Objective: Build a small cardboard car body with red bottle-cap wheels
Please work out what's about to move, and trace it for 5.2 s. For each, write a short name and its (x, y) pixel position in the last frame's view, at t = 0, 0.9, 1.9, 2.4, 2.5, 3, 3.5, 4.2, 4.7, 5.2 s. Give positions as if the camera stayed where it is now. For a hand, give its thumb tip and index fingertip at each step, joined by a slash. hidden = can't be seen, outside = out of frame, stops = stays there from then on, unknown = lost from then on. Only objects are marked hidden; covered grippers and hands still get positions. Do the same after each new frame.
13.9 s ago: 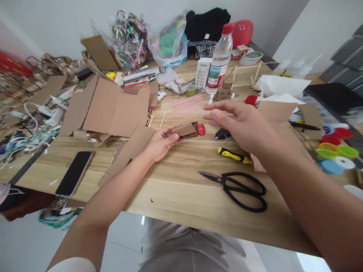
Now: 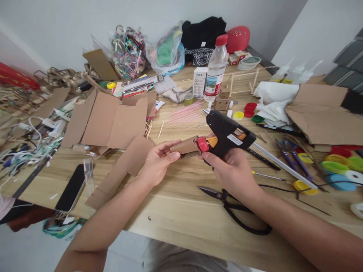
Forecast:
black hot glue gun: (230, 133) (229, 134) (230, 134) (231, 131) (231, 132) (231, 132) (230, 131) (229, 132) (233, 129) (209, 154)
left hand: (182, 153)/(179, 142) (183, 153)/(179, 141) (181, 153)/(178, 140) (177, 148)/(180, 140) (177, 147)/(180, 140) (176, 147)/(179, 140) (176, 147)/(179, 140) (176, 146)/(177, 139) (174, 144)/(175, 138) (180, 146)/(177, 142)
right hand: (195, 150)/(196, 149) (192, 151)/(193, 143) (194, 149)/(194, 142) (198, 145)/(199, 144) (197, 145)/(199, 143) (196, 146)/(201, 144) (196, 146)/(204, 144) (196, 147)/(201, 147) (201, 141)/(207, 149) (197, 165)/(206, 171)

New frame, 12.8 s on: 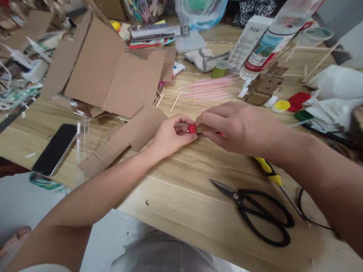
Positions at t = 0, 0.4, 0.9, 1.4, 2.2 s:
cardboard car body with red bottle-cap wheels: (205, 130) (205, 130) (205, 128) (210, 126) (215, 126)
left hand: (198, 138)/(192, 126) (199, 137)/(192, 126) (200, 136)/(192, 126) (200, 136)/(189, 124) (205, 137)/(192, 122)
right hand: (203, 129)/(197, 131) (202, 128)/(196, 129) (204, 127)/(196, 129) (210, 128)/(199, 121) (221, 137)/(213, 119)

